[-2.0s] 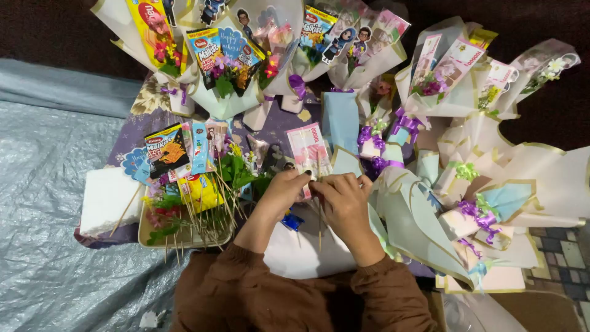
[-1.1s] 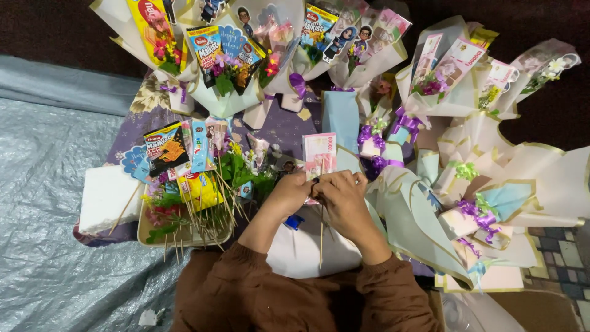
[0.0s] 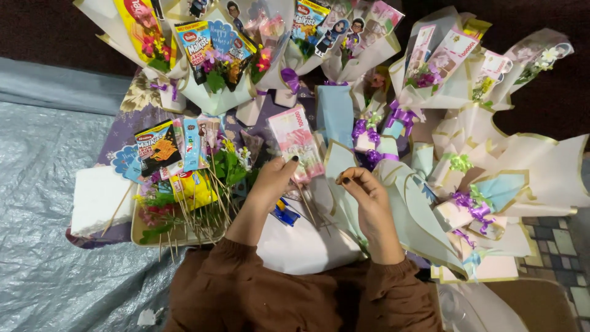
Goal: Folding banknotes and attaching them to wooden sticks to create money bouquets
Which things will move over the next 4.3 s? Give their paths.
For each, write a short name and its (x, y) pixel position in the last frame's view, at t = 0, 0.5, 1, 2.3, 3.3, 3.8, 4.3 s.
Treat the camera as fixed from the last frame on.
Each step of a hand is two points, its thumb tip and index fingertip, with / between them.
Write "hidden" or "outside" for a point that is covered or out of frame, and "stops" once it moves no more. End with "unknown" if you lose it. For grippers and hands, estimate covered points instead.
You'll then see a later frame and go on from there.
pink banknote in clear sleeve: (296, 144) (305, 149) (308, 152) (308, 150) (302, 143) (302, 133) (306, 133)
thin wooden stick: (302, 196) (312, 198) (312, 205) (321, 216) (336, 178) (314, 165) (313, 178)
left hand: (295, 160)/(296, 165) (305, 169)/(310, 174) (306, 169)/(310, 170) (308, 163)/(308, 167) (299, 162)/(274, 132) (308, 159)/(310, 157) (311, 164)/(310, 162)
right hand: (343, 180)/(343, 176) (428, 268)/(429, 259) (402, 264)/(406, 264) (351, 239)/(352, 225) (345, 167)/(336, 167) (320, 174)/(318, 170) (316, 175)/(315, 173)

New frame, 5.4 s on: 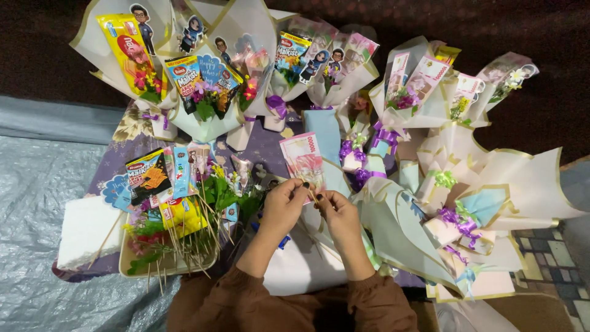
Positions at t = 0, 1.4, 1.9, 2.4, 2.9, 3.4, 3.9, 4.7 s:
left hand: (308, 189)/(309, 192) (311, 194)/(311, 195) (313, 195)/(314, 196) (310, 194)/(308, 196) (314, 193)/(312, 194) (318, 197)/(319, 198) (312, 190)/(310, 196) (311, 190)/(312, 193)
right hand: (321, 198)/(316, 200) (327, 198)/(319, 200) (329, 196)/(323, 198) (328, 193)/(323, 197) (330, 195)/(324, 200) (332, 199)/(328, 199) (333, 200)/(327, 201) (336, 195)/(330, 197)

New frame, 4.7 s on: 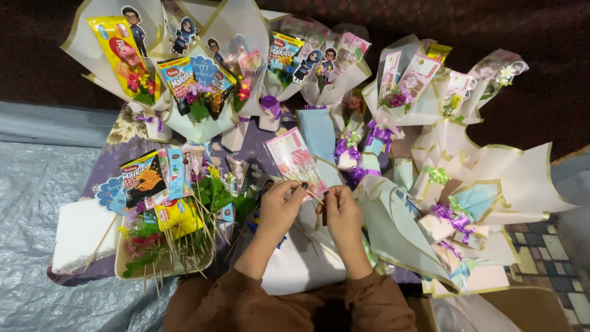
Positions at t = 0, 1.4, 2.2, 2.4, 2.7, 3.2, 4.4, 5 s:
pink banknote in clear sleeve: (296, 161) (282, 161) (283, 161) (289, 163) (285, 161) (282, 160) (291, 164) (287, 162)
left hand: (305, 189)/(306, 193) (300, 187)/(296, 189) (302, 187)/(298, 189) (304, 190)/(302, 192) (302, 187)/(299, 189) (301, 187)/(294, 188) (306, 191)/(302, 192) (304, 188)/(300, 190)
right hand: (331, 194)/(325, 196) (311, 212)/(316, 193) (316, 197)/(314, 197) (319, 198)/(317, 199) (318, 199)/(316, 199) (313, 209)/(314, 193) (321, 196)/(317, 200) (320, 197)/(316, 196)

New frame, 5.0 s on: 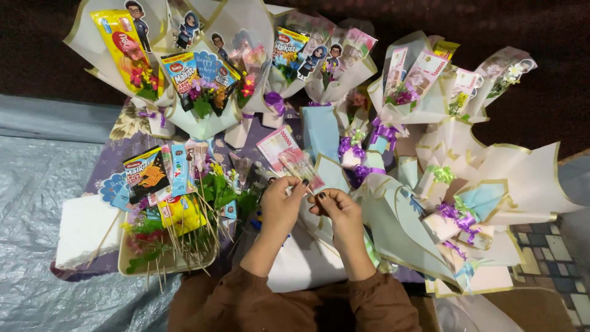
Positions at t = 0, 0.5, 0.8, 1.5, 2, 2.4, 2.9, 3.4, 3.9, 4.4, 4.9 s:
pink banknote in clear sleeve: (289, 160) (293, 165) (299, 168) (280, 160) (276, 155) (278, 156) (284, 159) stops
thin wooden stick: (307, 188) (311, 190) (314, 195) (297, 186) (295, 187) (295, 195) (299, 202) (301, 203) (304, 206) (301, 202) (299, 202)
left hand: (306, 185)/(302, 188) (311, 190)/(308, 191) (314, 193)/(311, 194) (296, 184)/(295, 184) (290, 179)/(288, 181) (290, 182)/(288, 185) (300, 189)/(293, 190) (304, 190)/(296, 192) (303, 189)/(296, 191) (297, 187)/(294, 188) (299, 189)/(294, 191)
right hand: (322, 195)/(318, 194) (323, 196)/(322, 198) (322, 200)/(323, 201) (313, 200)/(312, 198) (324, 200)/(315, 198) (314, 214)/(307, 194) (310, 209)/(303, 198) (312, 206)/(304, 200) (311, 203)/(307, 202) (316, 206)/(307, 198) (306, 207)/(305, 200)

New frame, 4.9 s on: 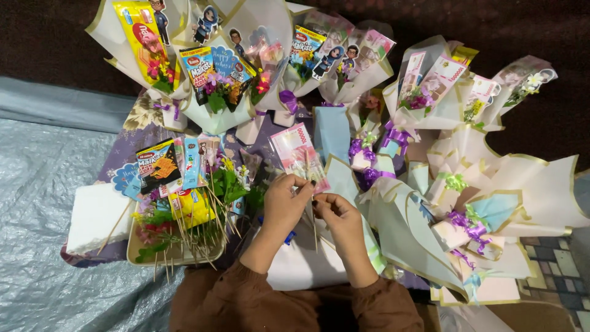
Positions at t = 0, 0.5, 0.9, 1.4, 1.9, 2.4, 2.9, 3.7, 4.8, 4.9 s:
pink banknote in clear sleeve: (300, 159) (308, 162) (323, 169) (323, 172) (322, 179) (323, 182) (309, 160) (301, 161) (287, 156) (284, 155)
thin wooden stick: (312, 200) (328, 207) (331, 193) (332, 193) (332, 195) (329, 195) (317, 212) (313, 214) (300, 198) (297, 197)
left hand: (312, 188)/(307, 189) (327, 200)/(318, 193) (328, 202)/(324, 201) (326, 204)/(324, 203) (327, 207)/(330, 208) (323, 205)/(325, 206) (324, 193)/(320, 191) (312, 181)/(313, 193) (297, 176)/(296, 187) (296, 176)/(294, 186)
right hand: (317, 206)/(317, 199) (338, 191)/(338, 190) (338, 189)/(337, 190) (338, 191)/(336, 188) (340, 189)/(337, 188) (342, 191)/(338, 192) (324, 207)/(325, 210) (317, 209)/(316, 212) (355, 197)/(347, 210) (358, 194)/(350, 211)

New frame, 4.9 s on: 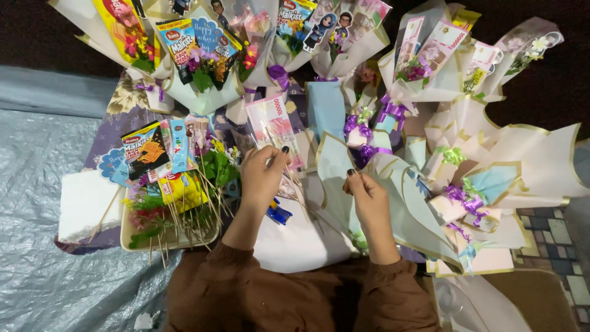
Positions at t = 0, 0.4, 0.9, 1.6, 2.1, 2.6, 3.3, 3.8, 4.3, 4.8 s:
pink banknote in clear sleeve: (274, 132) (281, 134) (279, 134) (281, 137) (283, 136) (291, 136) (296, 147) (272, 135) (236, 122) (246, 123)
thin wooden stick: (289, 176) (293, 180) (294, 179) (297, 187) (296, 199) (292, 204) (282, 206) (283, 194) (269, 182) (270, 182)
left hand: (287, 154)/(286, 165) (293, 158)/(289, 168) (294, 156)/(289, 166) (296, 162)/(290, 171) (291, 153)/(294, 165) (296, 154)/(298, 168) (303, 162)/(299, 169) (281, 145)/(284, 152) (252, 128)/(258, 143) (256, 130)/(262, 148)
right hand: (353, 171)/(345, 188) (308, 195)/(307, 184) (306, 198)/(301, 178) (301, 186)/(299, 179) (294, 188)/(293, 191) (299, 192)/(294, 190) (289, 195)/(285, 197) (286, 204)/(286, 207) (342, 226)/(340, 221) (401, 247)/(405, 246)

